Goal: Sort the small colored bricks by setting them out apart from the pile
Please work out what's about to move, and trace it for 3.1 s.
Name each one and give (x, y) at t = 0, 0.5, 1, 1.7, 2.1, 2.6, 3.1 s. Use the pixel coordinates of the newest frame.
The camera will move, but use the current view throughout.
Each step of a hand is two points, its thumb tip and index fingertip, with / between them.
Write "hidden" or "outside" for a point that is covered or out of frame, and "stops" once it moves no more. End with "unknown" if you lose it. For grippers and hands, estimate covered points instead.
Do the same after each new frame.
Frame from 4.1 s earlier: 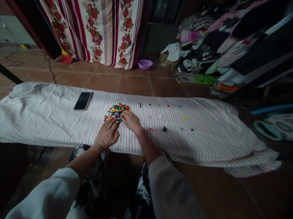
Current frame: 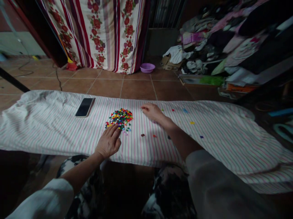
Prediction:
small dark blue brick: hidden hidden hidden (124, 113) (126, 115) (126, 118) (131, 125)
right hand: (144, 109)/(140, 108) (126, 113)/(123, 113) (125, 114)/(123, 114) (126, 114)/(122, 113) (128, 116)/(124, 114) (126, 119)/(124, 118) (133, 128)/(129, 126)

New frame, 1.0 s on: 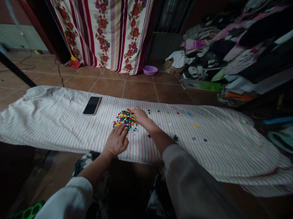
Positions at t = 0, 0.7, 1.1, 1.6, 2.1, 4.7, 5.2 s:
small dark blue brick: hidden (131, 114) (133, 115) (134, 119) (139, 126) (153, 132) (164, 134)
right hand: (132, 115)/(130, 115) (133, 115)/(129, 113) (135, 117)/(131, 115) (135, 120)/(132, 118) (141, 129)/(138, 127) (155, 136)/(152, 133) (167, 137)/(163, 134)

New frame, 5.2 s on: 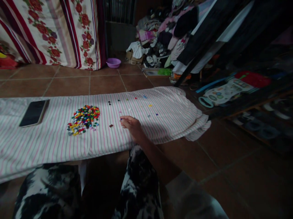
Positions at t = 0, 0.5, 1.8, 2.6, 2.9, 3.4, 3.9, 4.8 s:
small dark blue brick: (121, 119) hidden (157, 113) stops

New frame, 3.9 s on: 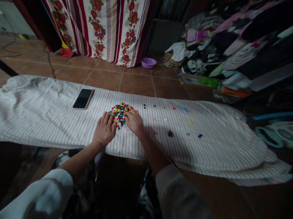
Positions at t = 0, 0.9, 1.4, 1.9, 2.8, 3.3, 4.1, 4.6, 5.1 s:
small brown brick: hidden hidden hidden hidden (132, 113) (146, 112) (144, 129) (144, 131) (144, 131)
right hand: (126, 116)/(123, 115) (125, 118)/(124, 117) (125, 118)/(123, 118) (125, 117)/(123, 117) (126, 116)/(124, 115) (144, 112)/(139, 110) (145, 128)/(140, 129) (145, 131)/(140, 131) (144, 132)/(140, 132)

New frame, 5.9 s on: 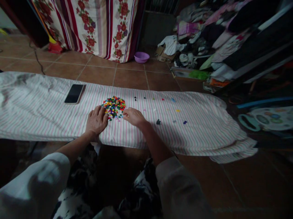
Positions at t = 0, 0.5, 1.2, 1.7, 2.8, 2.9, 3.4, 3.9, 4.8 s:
left hand: (107, 116)/(106, 109) (109, 117)/(107, 108) (125, 123)/(128, 115) (124, 117)/(124, 109) (111, 118)/(110, 105) (110, 115)/(110, 104) (108, 110)/(110, 102) (105, 119)/(107, 111) (106, 119)/(107, 112)
right hand: (124, 117)/(123, 116) (120, 115)/(117, 115) (130, 105)/(127, 106) (130, 105)/(127, 106) (126, 103)/(121, 101) (128, 104)/(123, 99) (124, 105)/(119, 99) (129, 104)/(125, 97) (124, 103)/(123, 102)

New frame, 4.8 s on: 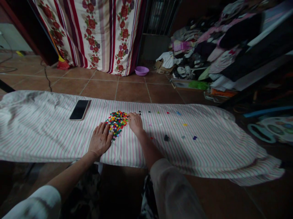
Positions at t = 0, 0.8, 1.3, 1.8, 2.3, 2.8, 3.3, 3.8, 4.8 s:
small black brick: (129, 116) (142, 112) stops
right hand: (127, 118)/(126, 116) (144, 113)/(140, 111) (144, 113)/(140, 111) (131, 116)/(124, 113) (129, 116)/(126, 116) (127, 115)/(123, 115) (127, 115)/(122, 115) (126, 115)/(123, 116) (129, 117)/(126, 115)

